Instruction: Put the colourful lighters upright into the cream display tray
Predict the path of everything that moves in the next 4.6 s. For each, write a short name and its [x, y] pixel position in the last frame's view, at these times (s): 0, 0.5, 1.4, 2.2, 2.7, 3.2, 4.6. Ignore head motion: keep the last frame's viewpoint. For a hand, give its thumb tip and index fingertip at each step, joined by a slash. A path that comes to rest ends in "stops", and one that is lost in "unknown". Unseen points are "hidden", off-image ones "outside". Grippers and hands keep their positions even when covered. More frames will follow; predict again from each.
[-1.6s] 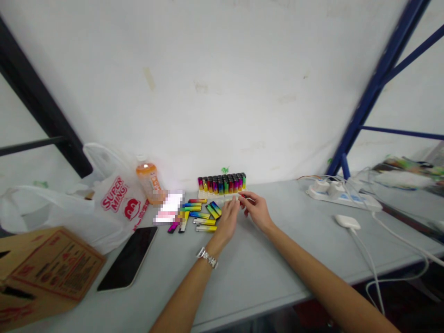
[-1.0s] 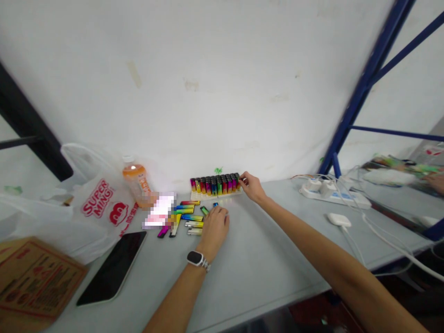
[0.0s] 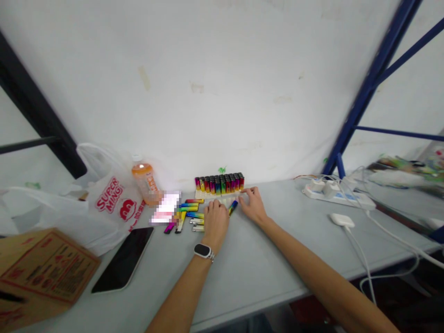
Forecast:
blue and yellow lighter: [232, 208] [234, 216] hidden [222, 209] [223, 207] [237, 201] [236, 185]
right hand: [240, 196]/[240, 191] [231, 209]/[236, 212] [240, 196]/[238, 205] [236, 199]/[236, 210] [236, 198]/[238, 207] [232, 198]/[233, 200] [237, 191]/[237, 179]

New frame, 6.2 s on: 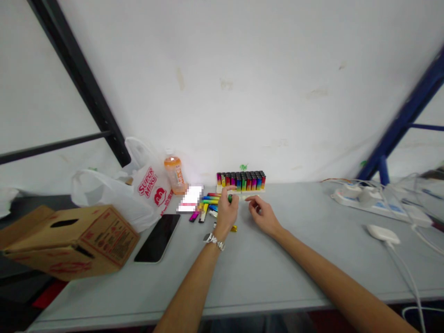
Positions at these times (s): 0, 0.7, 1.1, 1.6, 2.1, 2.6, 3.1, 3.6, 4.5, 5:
green and yellow lighter: [230, 198] [232, 195] [232, 194] [235, 193] [234, 190] [233, 185] stops
blue and yellow lighter: [220, 208] [220, 208] [220, 208] [220, 208] [220, 208] [221, 212] [224, 208] [226, 200] [225, 203] [222, 205]
right hand: [251, 208]/[245, 202] [249, 208]/[245, 204] [248, 208]/[245, 205] [248, 206]/[245, 201] [233, 188]/[231, 183] [233, 185]/[228, 182] [232, 183]/[231, 181] [236, 188]/[235, 179] [239, 202]/[238, 204] [237, 206]/[236, 209]

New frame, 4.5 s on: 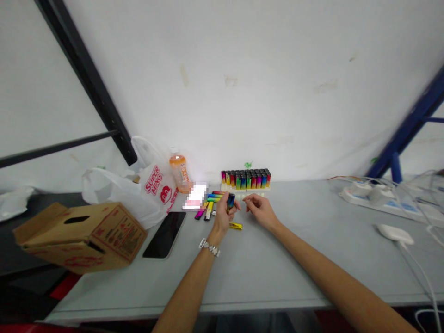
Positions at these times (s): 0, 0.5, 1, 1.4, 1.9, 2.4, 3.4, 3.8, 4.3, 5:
blue and yellow lighter: [231, 201] [229, 203] [236, 199] [236, 182] [233, 181] stops
blue and yellow lighter: [227, 216] [227, 216] [227, 216] [227, 216] [224, 215] [230, 210] [228, 195] [227, 199] [229, 189] [232, 177]
right hand: [245, 200]/[244, 202] [243, 204]/[241, 207] [237, 194]/[240, 195] [233, 180]/[232, 177] [232, 178]/[230, 177] [232, 178]/[232, 177] [244, 199]/[242, 206] [242, 200]/[240, 209] [239, 199]/[241, 204] [230, 175]/[230, 173]

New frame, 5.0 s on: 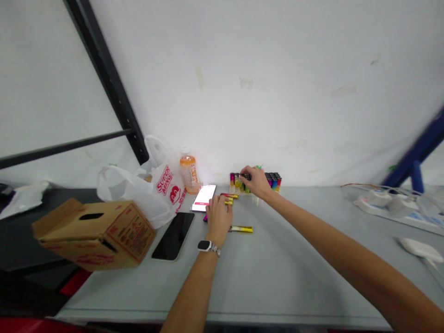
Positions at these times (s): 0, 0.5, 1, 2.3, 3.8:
green and yellow lighter: [228, 201] [230, 202] [238, 206] [242, 198] [251, 202]
left hand: [228, 203]/[230, 200] [228, 207]/[233, 205] [239, 206]/[242, 204] [236, 191]/[247, 205] [242, 196]/[250, 196]
right hand: [241, 177]/[241, 175] [237, 179]/[237, 179] [237, 181]/[237, 176] [245, 206]/[248, 219] [249, 199]/[255, 203]

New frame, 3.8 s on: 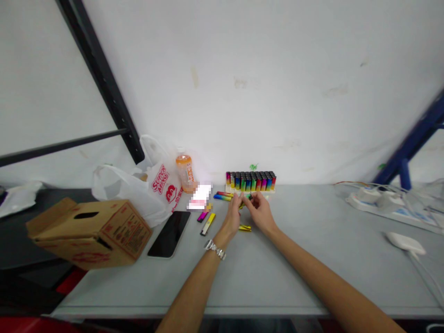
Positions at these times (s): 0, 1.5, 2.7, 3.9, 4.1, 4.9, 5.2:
green and yellow lighter: [245, 201] [228, 179] [228, 181] [228, 181] [228, 181] [228, 181] hidden
blue and yellow lighter: [222, 197] [231, 200] [231, 202] [238, 199] [239, 199] [233, 181] [228, 182]
left hand: [237, 194]/[245, 194] [232, 203]/[236, 197] [228, 190]/[238, 208] unknown
right hand: [244, 198]/[250, 202] [226, 177]/[227, 176] [247, 196]/[243, 209] [240, 201]/[244, 203] [240, 195]/[246, 201] [233, 179]/[232, 176] [227, 178]/[224, 178]

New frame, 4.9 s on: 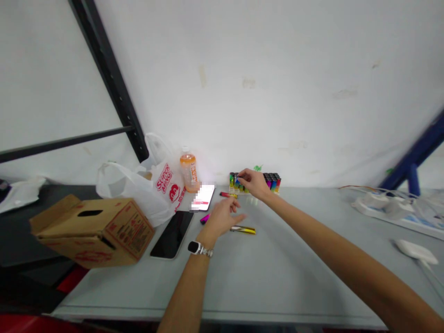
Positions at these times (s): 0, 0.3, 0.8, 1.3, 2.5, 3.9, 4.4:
yellow and green lighter: [244, 229] [245, 229] [238, 204] [235, 198] [243, 202] [239, 201] [249, 202]
left hand: [246, 216]/[240, 208] [247, 234]/[243, 227] [239, 207]/[238, 205] [239, 201]/[239, 201] [243, 195]/[245, 215] [243, 197]/[241, 212] [243, 200]/[246, 206]
right hand: [239, 179]/[238, 177] [232, 179]/[229, 179] [231, 178]/[227, 178] [232, 180]/[231, 176] [245, 210]/[246, 222] [246, 209]/[245, 215] [249, 201]/[250, 198]

